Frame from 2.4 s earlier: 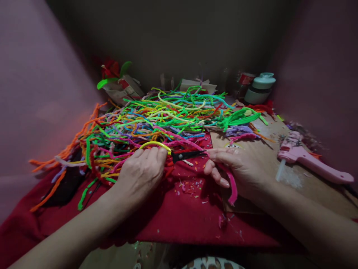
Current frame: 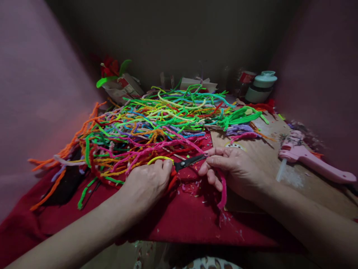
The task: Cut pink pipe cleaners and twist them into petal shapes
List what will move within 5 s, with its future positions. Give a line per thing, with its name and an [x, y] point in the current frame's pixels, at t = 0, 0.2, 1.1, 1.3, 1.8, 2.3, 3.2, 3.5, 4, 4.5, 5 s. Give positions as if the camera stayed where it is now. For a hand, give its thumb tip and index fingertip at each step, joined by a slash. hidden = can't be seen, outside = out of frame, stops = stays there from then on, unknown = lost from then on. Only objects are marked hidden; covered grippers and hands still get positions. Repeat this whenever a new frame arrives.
scissors with yellow and red handles: [175, 167] [174, 169] [175, 171] [175, 173] [175, 172] [163, 168] [168, 167] stops
pink pipe cleaner: [208, 155] [208, 155] [206, 160] [205, 159] [204, 160] [206, 152] [176, 162] [176, 140] [167, 132] [187, 124] [187, 138]
left hand: [158, 173]/[162, 175] [159, 176]/[163, 179] [160, 178]/[164, 181] [161, 181]/[164, 183] [159, 179]/[164, 182] [156, 171]/[155, 172] [157, 118]/[158, 118] [131, 101]/[124, 101] [125, 99]/[117, 99] [159, 114]/[161, 115] [181, 115]/[181, 120]
right hand: [205, 161]/[205, 164] [205, 162]/[208, 164] [204, 167]/[209, 170] [204, 166]/[208, 168] [203, 168]/[208, 169] [207, 155]/[209, 159] [188, 177]/[185, 191] [206, 152]/[205, 162] [194, 178]/[183, 175] [184, 123]/[186, 127] [187, 140]/[192, 152]

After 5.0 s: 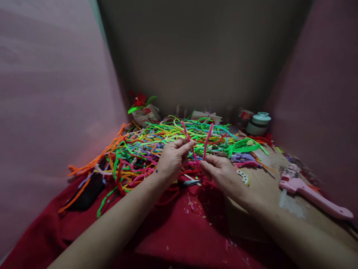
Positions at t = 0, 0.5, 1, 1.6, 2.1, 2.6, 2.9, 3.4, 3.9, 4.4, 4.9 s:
pink pipe cleaner: [200, 161] [199, 157] [195, 155] [192, 155] [195, 154] [193, 154] [191, 153] [196, 156] [200, 157] [199, 159] [192, 173]
left hand: [198, 143]/[197, 146] [197, 149]/[198, 149] [194, 148]/[196, 148] [195, 147]/[194, 146] [200, 155]/[196, 161] [201, 156]/[197, 164] [200, 154]/[196, 162] [203, 159]/[197, 164] [202, 158]/[198, 169] [201, 165]/[203, 169] [200, 175]/[192, 179]
right hand: [200, 162]/[203, 172] [197, 170]/[197, 180] [201, 164]/[198, 166] [200, 163]/[199, 165] [200, 165]/[197, 171] [200, 170]/[199, 177] [201, 171]/[201, 180] [198, 169]/[199, 174] [201, 167]/[200, 171] [203, 171]/[206, 178] [204, 178]/[203, 187]

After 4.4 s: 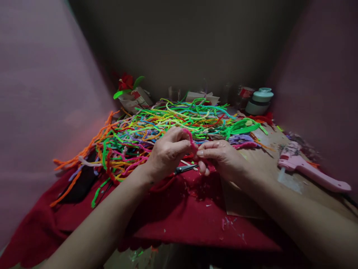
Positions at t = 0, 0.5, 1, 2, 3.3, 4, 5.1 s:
pink pipe cleaner: [192, 143] [185, 159] [189, 146] [188, 143] [190, 149] [194, 150] [192, 152]
left hand: [194, 149]/[197, 153] [194, 160]/[185, 165] [196, 154]/[194, 157] [187, 142]/[184, 150] [196, 154]/[193, 161] [198, 154]/[198, 158] [198, 162]/[193, 166]
right hand: [197, 156]/[200, 162] [198, 163]/[198, 172] [196, 157]/[200, 170] [200, 150]/[197, 157] [198, 149]/[201, 150] [202, 148]/[207, 143] [194, 154]/[186, 156]

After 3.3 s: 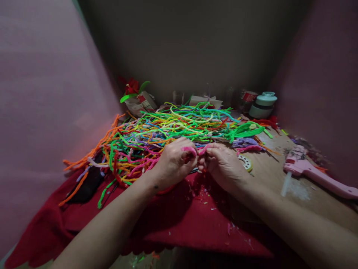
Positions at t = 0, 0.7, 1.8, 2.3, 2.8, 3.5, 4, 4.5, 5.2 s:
pink pipe cleaner: [196, 151] [199, 152] [197, 154] [203, 163] [202, 168] [201, 157] [199, 166] [208, 156] [210, 158]
left hand: [201, 156]/[198, 163] [203, 156]/[203, 161] [203, 164]/[198, 168] [205, 161]/[202, 165] [204, 156]/[203, 160] [203, 148]/[199, 153] [206, 150]/[200, 156] [209, 154]/[204, 161] [204, 162]/[209, 161]
right hand: [203, 151]/[206, 152] [207, 150]/[212, 146] [200, 156]/[191, 158] [203, 167]/[210, 174] [200, 166]/[202, 173] [198, 161]/[200, 173] [200, 160]/[206, 171] [204, 154]/[207, 159] [209, 151]/[215, 157]

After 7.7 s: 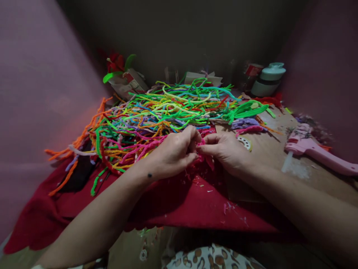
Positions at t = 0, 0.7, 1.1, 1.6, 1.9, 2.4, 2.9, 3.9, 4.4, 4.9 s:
pink pipe cleaner: [201, 147] [204, 148] [206, 149] [208, 150] [201, 142] [202, 141] [204, 140] stops
left hand: [194, 154]/[201, 147] [196, 155]/[202, 148] [199, 153]/[203, 151] [206, 157]/[212, 147] [206, 144]/[195, 130] [203, 147]/[197, 135] [201, 149]/[205, 143] [212, 148]/[207, 139] [202, 151]/[200, 149] [207, 145]/[205, 146]
right hand: [200, 151]/[204, 154] [202, 151]/[201, 157] [203, 150]/[203, 155] [199, 148]/[208, 154] [199, 142]/[206, 148] [201, 143]/[211, 152] [202, 145]/[209, 153] [204, 136]/[208, 140] stops

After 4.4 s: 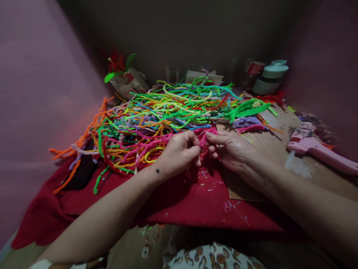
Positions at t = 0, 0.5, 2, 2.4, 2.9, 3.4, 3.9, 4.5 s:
pink pipe cleaner: [204, 141] [207, 140] [203, 133] [204, 133] [204, 134] [205, 133] [206, 132] [208, 141]
left hand: [203, 150]/[201, 148] [208, 143]/[206, 145] [200, 140]/[198, 140] [204, 144]/[202, 143] [204, 146]/[202, 144] [205, 143]/[203, 140] [204, 142]/[204, 137] [206, 145]/[204, 148]
right hand: [204, 135]/[208, 137] [205, 134]/[208, 136] [206, 138]/[211, 136] [204, 135]/[207, 137] [206, 140]/[205, 140] [204, 141]/[202, 147] [202, 139]/[205, 148] [206, 130]/[207, 140]

